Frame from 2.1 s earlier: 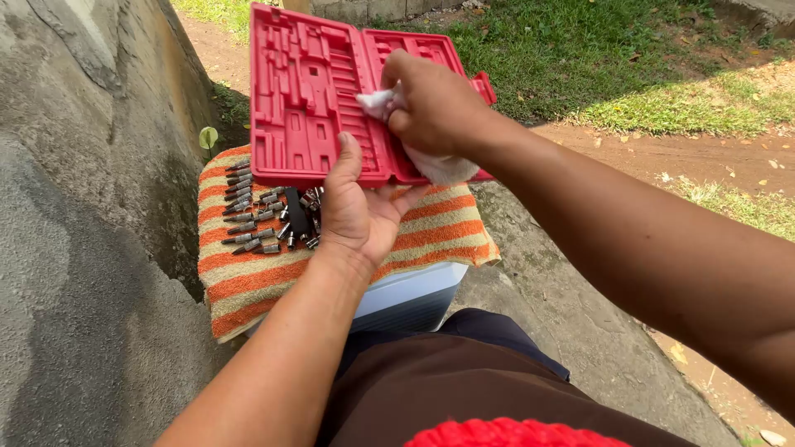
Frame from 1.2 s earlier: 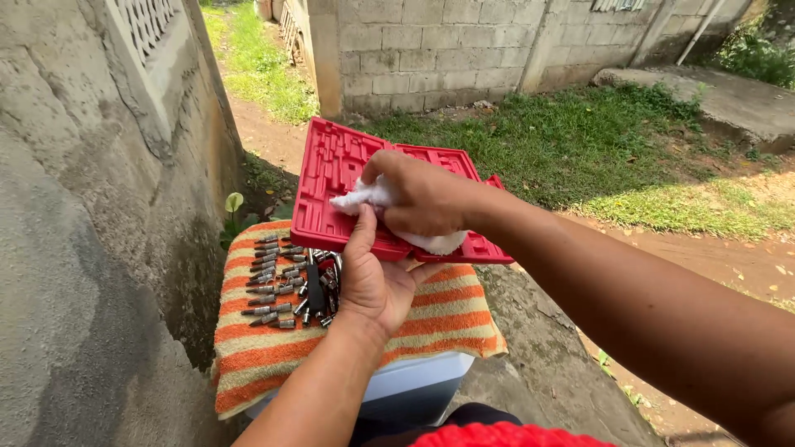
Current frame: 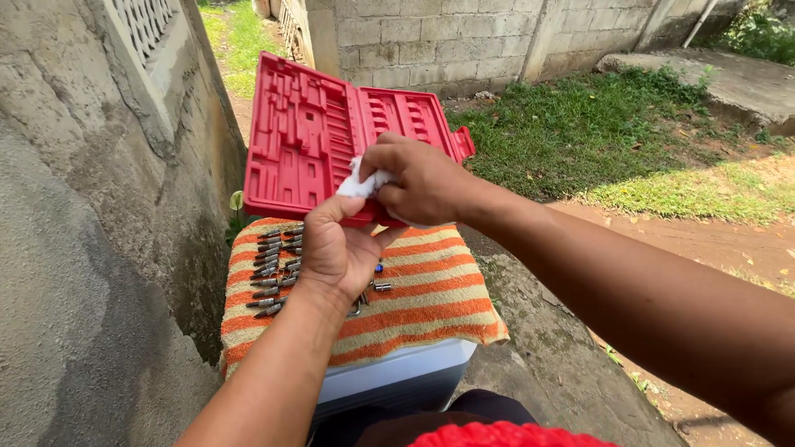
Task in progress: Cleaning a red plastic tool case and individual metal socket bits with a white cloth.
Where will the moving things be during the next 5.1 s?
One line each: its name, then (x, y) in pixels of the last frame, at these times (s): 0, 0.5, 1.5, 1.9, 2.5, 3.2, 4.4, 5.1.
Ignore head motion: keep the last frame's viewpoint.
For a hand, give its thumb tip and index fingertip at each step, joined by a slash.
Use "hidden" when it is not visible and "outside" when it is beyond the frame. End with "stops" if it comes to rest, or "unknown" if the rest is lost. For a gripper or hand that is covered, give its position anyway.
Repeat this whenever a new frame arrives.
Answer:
red plastic tool case: (353, 143) (346, 143) (378, 132) (398, 125) (412, 132) (379, 145) (371, 153) (362, 149)
white cloth: (366, 184) (386, 188) (422, 145) (436, 142) (438, 147) (409, 154) (398, 161) (387, 155)
left hand: (358, 200)/(373, 173) (327, 178)/(348, 161) (370, 166)/(378, 148) (390, 153)/(403, 139) (400, 154)/(417, 143) (373, 167)/(380, 150) (366, 179)/(383, 155) (363, 182)/(367, 152)
right hand: (380, 194)/(366, 182) (402, 205)/(388, 193) (435, 162)/(422, 139) (441, 160)/(435, 142) (446, 165)/(439, 147) (419, 172)/(412, 150) (408, 178)/(403, 158) (398, 171)/(390, 152)

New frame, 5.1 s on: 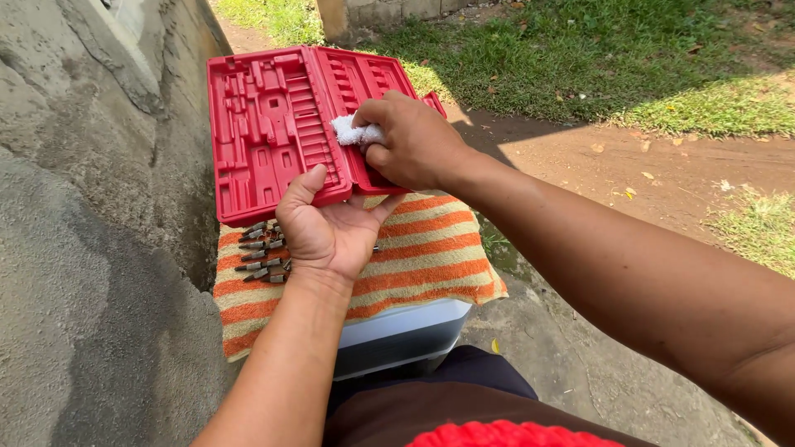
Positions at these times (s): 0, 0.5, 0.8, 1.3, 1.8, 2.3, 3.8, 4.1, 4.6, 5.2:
red plastic tool case: (323, 130) (323, 131) (320, 145) (316, 145) (321, 147) (324, 152) (335, 140) (334, 141) (314, 138) (314, 144)
white cloth: (358, 132) (359, 135) (358, 143) (356, 138) (364, 141) (390, 161) (351, 166) (349, 165) (376, 167) (427, 160)
left hand: (323, 171)/(332, 132) (323, 176)/(337, 138) (322, 183)/(339, 145) (315, 184)/(333, 142) (320, 187)/(336, 148) (333, 200)/(348, 160) (360, 205)/(366, 187) (358, 202)/(367, 178) (315, 183)/(330, 157) (289, 183)/(312, 166)
right hand: (370, 150)/(362, 128) (371, 154)/(358, 130) (372, 161)/(360, 136) (369, 156)/(358, 133) (377, 153)/(366, 138) (379, 157)/(374, 139) (354, 174)/(338, 165) (352, 171)/(338, 161) (380, 182)/(370, 164) (405, 148)/(395, 125)

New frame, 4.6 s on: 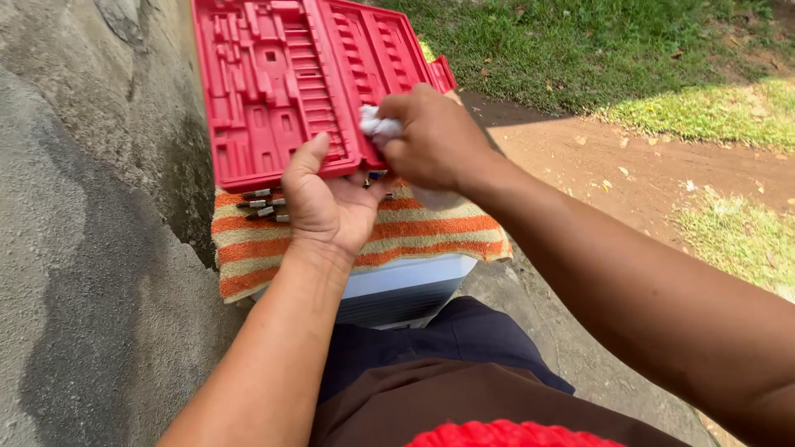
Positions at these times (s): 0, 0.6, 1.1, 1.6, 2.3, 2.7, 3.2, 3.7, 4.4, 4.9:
red plastic tool case: (323, 87) (321, 95) (353, 67) (355, 105) (330, 107) (355, 80) (379, 32) (336, 93) (333, 95) (324, 68)
white cloth: (385, 127) (438, 124) (485, 94) (492, 67) (456, 117) (418, 106) (418, 81) (379, 49) (327, 55) (308, 99)
left hand: (322, 136)/(337, 111) (292, 135)/(316, 121) (313, 139)/(164, 64) (296, 136)/(283, 110) (293, 135)/(289, 114) (334, 108)/(327, 89) (345, 98)/(329, 70) (309, 51)/(305, 33) (280, 48)/(335, 41) (241, 35)/(306, 26)
right hand: (389, 142)/(379, 123) (417, 108)/(407, 84) (460, 85)/(449, 76) (476, 34)/(455, 36) (451, 88)/(451, 83) (418, 44)/(412, 53) (429, 25)/(414, 27) outside (321, 106)/(324, 53) (332, 141)/(308, 86)

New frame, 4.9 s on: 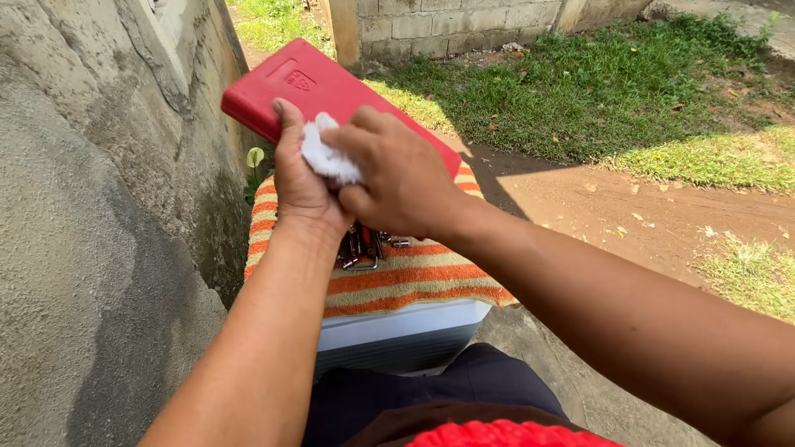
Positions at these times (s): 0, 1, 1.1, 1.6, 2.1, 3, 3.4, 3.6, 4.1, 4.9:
red plastic tool case: (342, 124) (323, 128) (332, 133) (323, 136) (383, 188) (365, 154) (363, 157) (360, 163) (359, 179) (359, 170)
white cloth: (328, 151) (399, 119) (410, 113) (448, 148) (492, 132) (404, 141) (354, 157) (437, 144) (374, 184) (429, 155)
left hand: (271, 101)/(326, 90) (267, 104)/(302, 80) (276, 109)/(302, 85) (255, 131)/(291, 99) (275, 105)/(347, 135) (322, 126)/(340, 120) (324, 129)/(344, 129) (327, 137)/(344, 134) (311, 139)/(343, 139) (316, 144)/(334, 132)
right hand: (349, 187)/(328, 141) (402, 126)/(395, 109) (409, 116)/(410, 102) (427, 139)/(419, 129) (479, 152)/(462, 120) (410, 139)/(394, 124) (367, 164)/(354, 150) (433, 136)/(425, 122) (342, 162)/(354, 170) (398, 132)/(403, 121)

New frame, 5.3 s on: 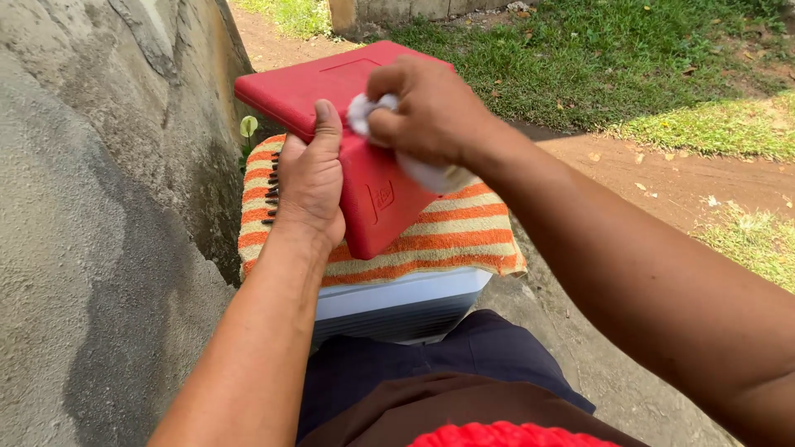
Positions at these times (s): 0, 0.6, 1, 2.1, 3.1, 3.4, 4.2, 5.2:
red plastic tool case: (363, 137) (369, 132) (365, 124) (360, 101) (357, 81) (367, 98) (348, 106) (346, 123)
white cloth: (388, 137) (451, 118) (392, 146) (433, 137) (376, 189) (413, 125) (395, 95) (376, 115)
left hand: (314, 98)/(339, 94) (328, 100)/(344, 91) (341, 105)/(351, 91) (289, 100)/(322, 82) (279, 91)/(317, 74) (307, 91)/(338, 73) (308, 95)/(338, 78) (316, 115)/(330, 98)
right hand: (373, 121)/(374, 105) (407, 93)/(418, 85) (356, 123)/(363, 105) (426, 122)/(426, 107) (377, 186)/(380, 169) (406, 116)/(411, 99) (385, 66)/(397, 58) (367, 115)/(368, 98)

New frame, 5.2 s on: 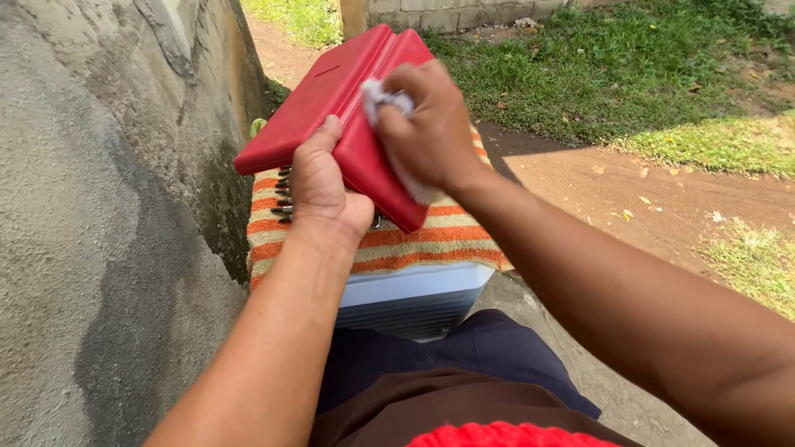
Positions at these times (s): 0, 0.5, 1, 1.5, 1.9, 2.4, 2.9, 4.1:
red plastic tool case: (360, 122) (366, 129) (367, 138) (364, 135) (384, 148) (394, 145) (391, 150) (383, 148)
white cloth: (389, 114) (364, 126) (401, 141) (386, 174) (460, 127) (406, 154) (403, 141) (436, 113)
left hand: (331, 113)/(346, 98) (352, 133)/(364, 121) (324, 119)/(361, 107) (317, 120)/(361, 113) (334, 131)/(348, 122) (337, 109)/(385, 103) (341, 117)/(382, 112) (360, 134)/(365, 118)
right hand: (380, 114)/(382, 98) (365, 131)/(364, 125) (380, 127)/(384, 118) (353, 164)/(359, 156) (429, 99)/(436, 95) (355, 120)/(358, 117) (369, 123)/(375, 118) (421, 80)/(434, 80)

